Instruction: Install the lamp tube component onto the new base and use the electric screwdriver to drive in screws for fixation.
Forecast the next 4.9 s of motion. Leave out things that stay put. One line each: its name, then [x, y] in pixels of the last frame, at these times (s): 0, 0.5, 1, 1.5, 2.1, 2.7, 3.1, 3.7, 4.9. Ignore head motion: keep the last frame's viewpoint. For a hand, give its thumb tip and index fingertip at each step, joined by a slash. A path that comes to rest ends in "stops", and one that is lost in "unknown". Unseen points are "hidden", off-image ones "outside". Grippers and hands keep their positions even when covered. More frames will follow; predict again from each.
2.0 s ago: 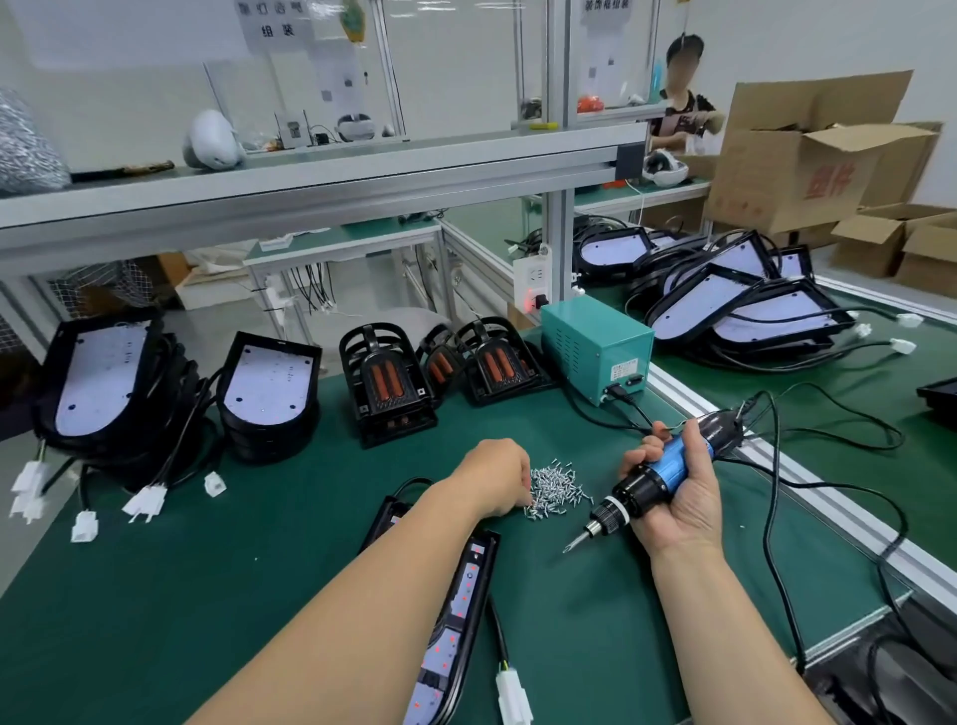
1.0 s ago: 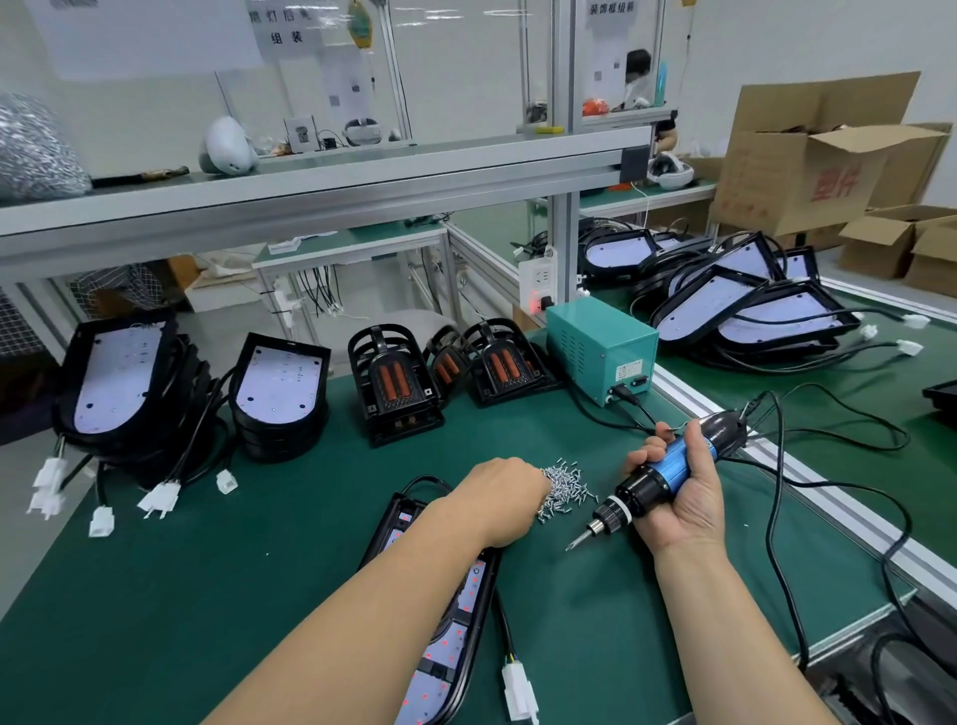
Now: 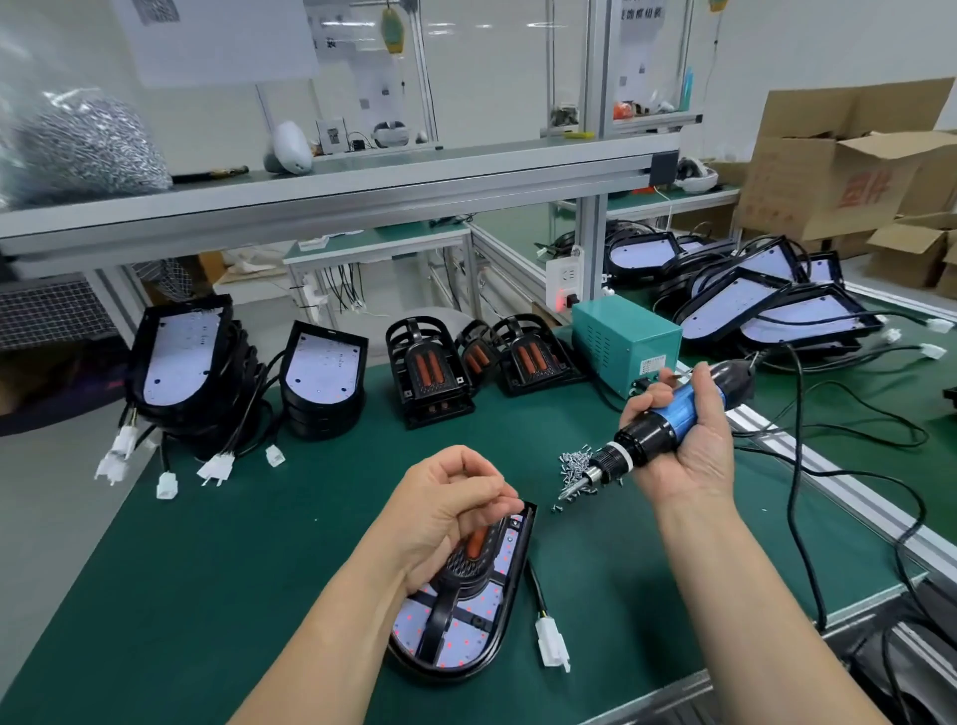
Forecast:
blue and black electric screwdriver: [670, 420] [653, 404] [638, 381] [624, 383] [620, 379] [595, 393] [558, 438] [550, 447] [655, 415]
black lamp assembly with orange strips and white plug: [470, 580] [470, 580] [470, 580] [470, 580] [470, 580] [470, 580] [462, 570] [461, 569] [447, 579]
small silver screw: hidden hidden [483, 506] [477, 517] [488, 533] [484, 563] [480, 611] hidden hidden
left hand: [501, 487]/[492, 481] [469, 503]/[481, 505] [479, 523]/[489, 507] [479, 537]/[480, 514] [481, 539]/[486, 484] [432, 527]/[377, 500] [472, 554]/[440, 551] [475, 550]/[442, 545] [457, 562]/[448, 543]
right hand: [690, 360]/[666, 372] [668, 336]/[652, 356] [628, 315]/[622, 332] [609, 324]/[606, 338] [585, 335]/[596, 347] [556, 352]/[573, 370] [513, 407]/[527, 420] [500, 421]/[515, 430] [632, 368]/[634, 377]

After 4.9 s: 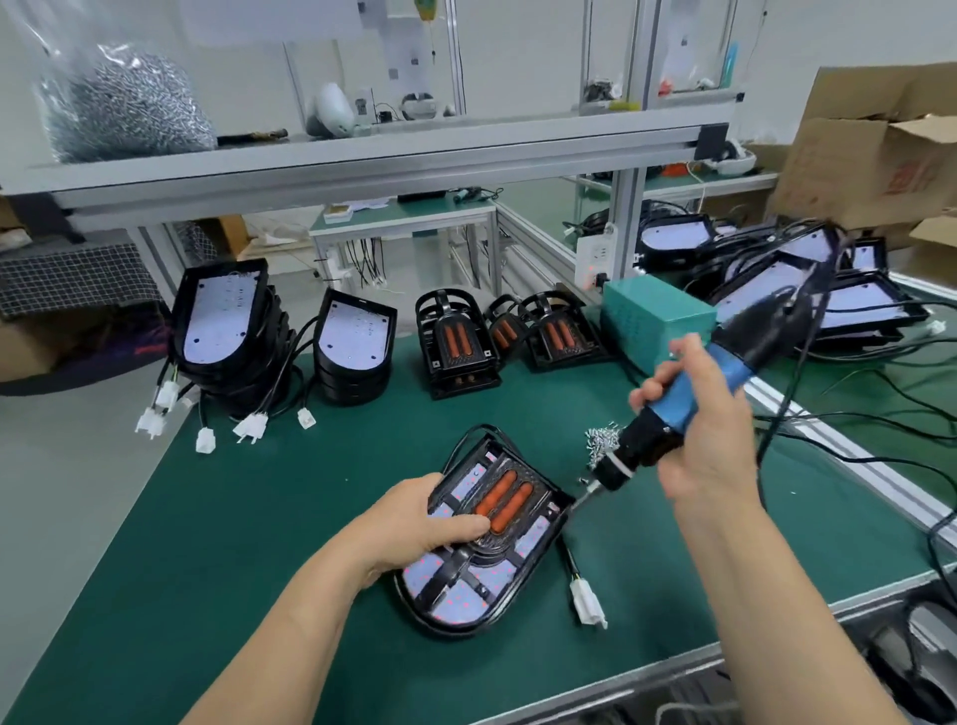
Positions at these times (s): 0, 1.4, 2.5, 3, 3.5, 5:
blue and black electric screwdriver: [694, 389] [715, 449] [703, 388] [692, 389] [691, 389] [676, 328]
black lamp assembly with orange strips and white plug: [481, 535] [517, 489] [517, 489] [517, 489] [517, 489] [504, 518]
small silver screw: hidden hidden [558, 493] [549, 502] [548, 505] [542, 461]
left hand: [487, 524]/[477, 506] [592, 456]/[598, 456] [552, 510]/[553, 479] [543, 515]/[541, 482] [539, 516]/[540, 482] [519, 481]/[498, 473]
right hand: [674, 340]/[674, 350] [733, 398]/[711, 409] [708, 328]/[695, 344] [690, 331]/[678, 349] [685, 333]/[674, 350] [648, 281]/[655, 296]

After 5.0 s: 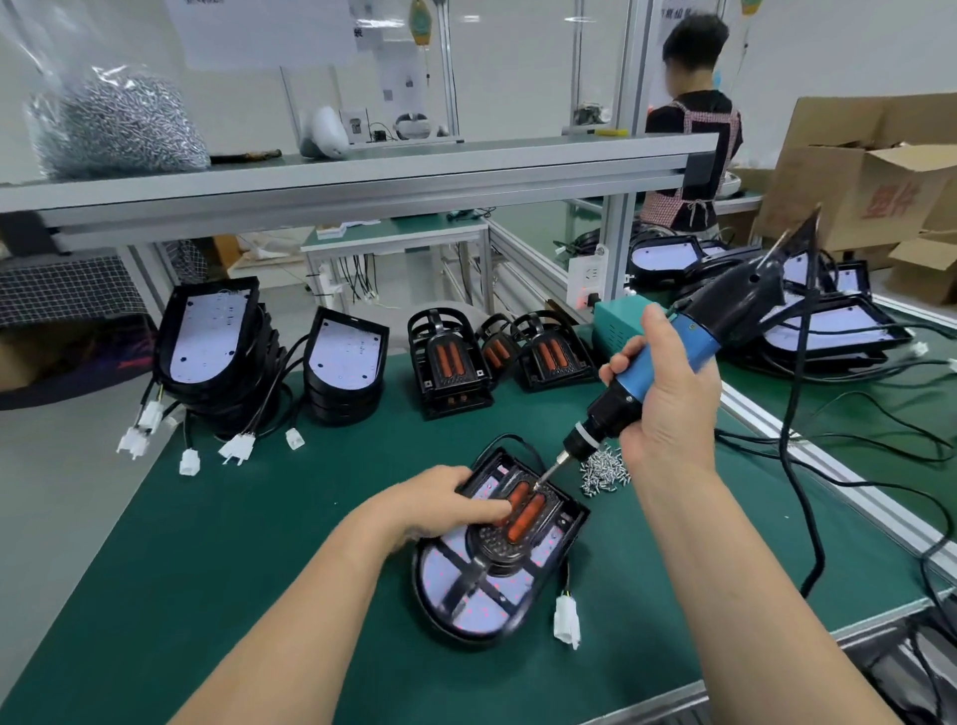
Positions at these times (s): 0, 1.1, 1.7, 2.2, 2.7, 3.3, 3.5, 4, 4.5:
blue and black electric screwdriver: [668, 354] [570, 337] [552, 337] [517, 351] [670, 346] [732, 459] [728, 457] [725, 458] [719, 459]
black lamp assembly with orange strips and white plug: [496, 546] [505, 559] [506, 561] [503, 561] [502, 556] [517, 556] stops
small silver screw: [535, 487] [496, 470] [494, 471] hidden hidden hidden hidden hidden hidden
left hand: [512, 506]/[491, 498] [515, 515]/[506, 507] [518, 515]/[504, 504] [515, 513]/[499, 501] [516, 516]/[506, 506] [603, 448]/[610, 447] [631, 464]/[642, 458] [636, 472]/[642, 467] [606, 441]/[623, 432]
right hand: [640, 307]/[648, 322] [532, 315]/[549, 328] [507, 321]/[530, 330] [467, 346]/[491, 345] [629, 313]/[645, 317] [748, 407]/[731, 419] [742, 407]/[720, 414] [737, 408]/[714, 416] [729, 406]/[709, 414]

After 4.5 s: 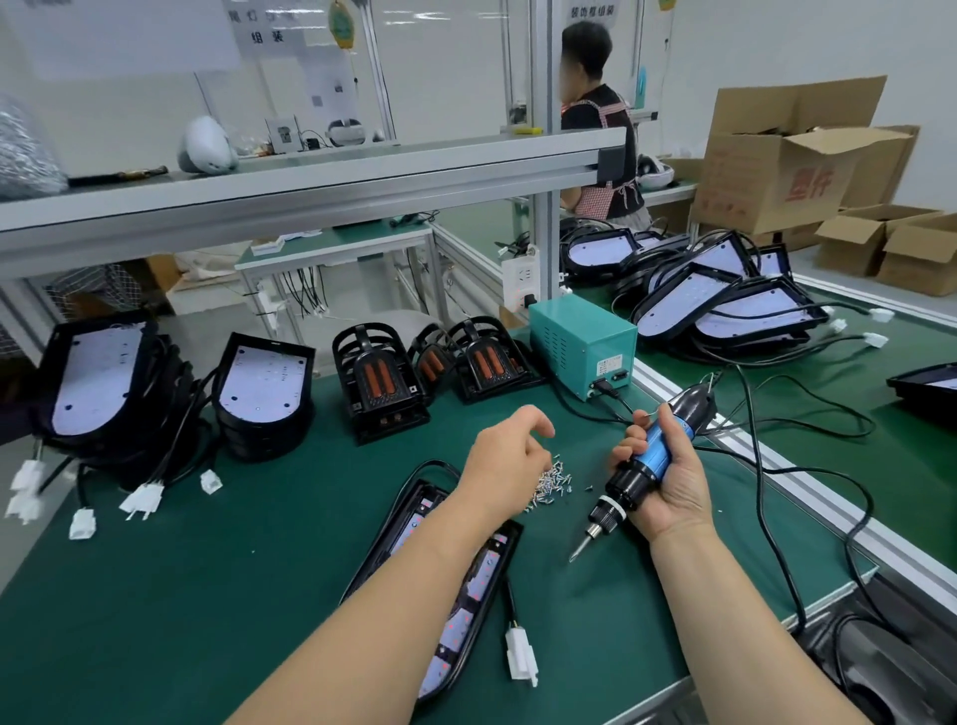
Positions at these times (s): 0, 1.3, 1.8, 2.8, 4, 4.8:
blue and black electric screwdriver: [650, 459] [563, 376] [551, 379] [544, 390] [442, 423] [413, 436]
black lamp assembly with orange strips and white plug: [456, 586] [456, 586] [456, 586] [456, 586] [440, 610] [438, 609]
small silver screw: hidden [410, 508] [409, 509] [393, 509] [360, 612] hidden
left hand: [536, 453]/[553, 442] [412, 530]/[409, 512] [412, 531]/[404, 516] [391, 530]/[370, 496] [419, 635]/[393, 566] [419, 631]/[394, 567]
right hand: [656, 404]/[638, 414] [539, 322]/[545, 340] [525, 328]/[534, 346] [517, 340]/[534, 356] [385, 400]/[408, 406] [353, 420]/[376, 412]

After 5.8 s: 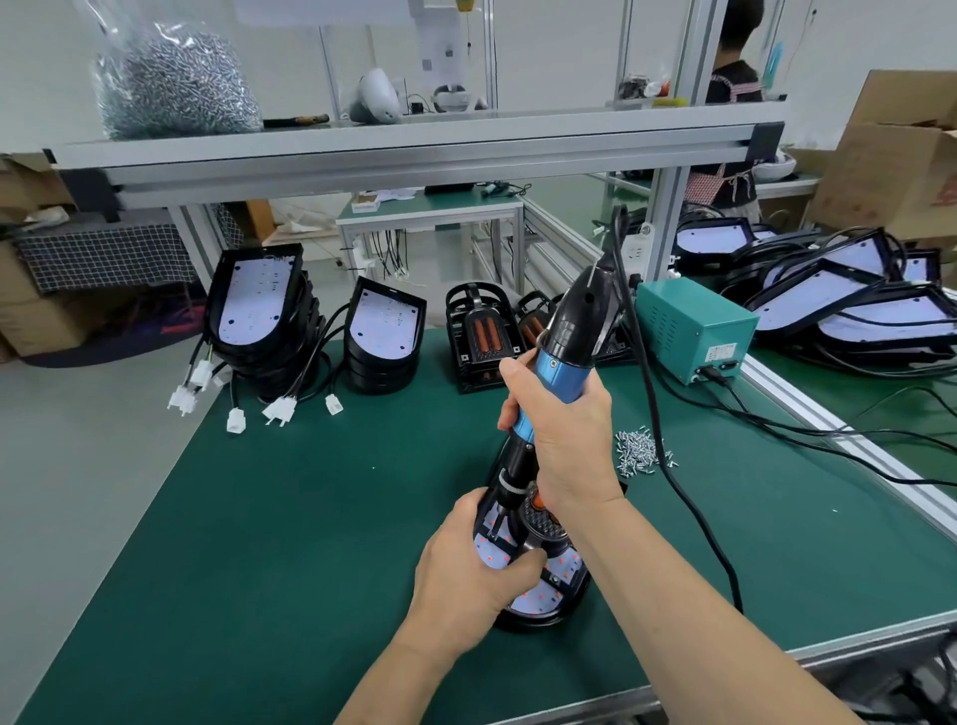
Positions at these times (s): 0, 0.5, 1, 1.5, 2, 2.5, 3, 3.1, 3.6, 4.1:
blue and black electric screwdriver: [559, 377] [619, 335] [782, 390] [772, 446] [737, 437] [736, 438] [760, 450] [764, 451] [762, 462] [762, 462]
black lamp assembly with orange strips and white plug: [535, 546] [546, 529] [542, 520] [538, 517] [528, 511] [526, 510] [527, 509] [528, 510] [527, 510] [519, 506]
left hand: [541, 553]/[517, 503] [541, 557]/[514, 501] [537, 553]/[508, 501] [537, 549]/[503, 499] [532, 540]/[497, 494] [527, 540]/[495, 498] [525, 538]/[494, 497] [526, 539]/[495, 498] [527, 539]/[495, 499] [527, 536]/[486, 489]
right hand: [504, 362]/[525, 369] [557, 316]/[573, 316] [760, 337]/[763, 360] [737, 418]/[770, 434] [704, 430]/[749, 423] [699, 433]/[765, 430] [709, 466]/[783, 443] [707, 468]/[778, 443] [613, 489]/[632, 478] [590, 531]/[574, 519]

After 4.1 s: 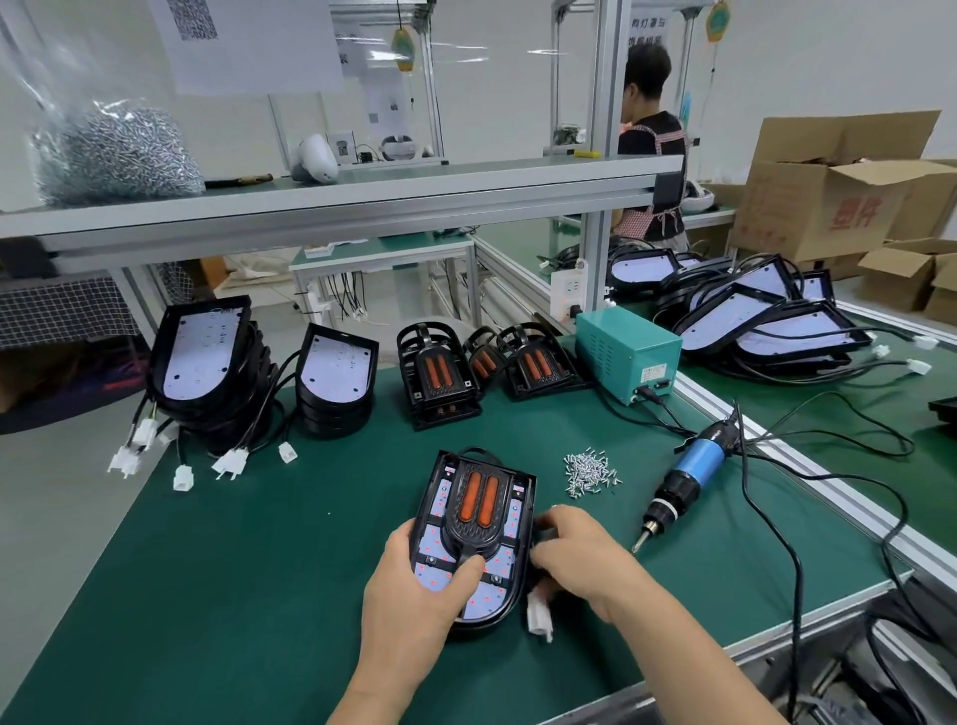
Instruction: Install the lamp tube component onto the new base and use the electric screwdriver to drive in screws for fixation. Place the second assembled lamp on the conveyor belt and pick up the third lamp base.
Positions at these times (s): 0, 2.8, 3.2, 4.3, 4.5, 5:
black lamp assembly with orange strips and white plug: [473, 537] hidden hidden outside stops

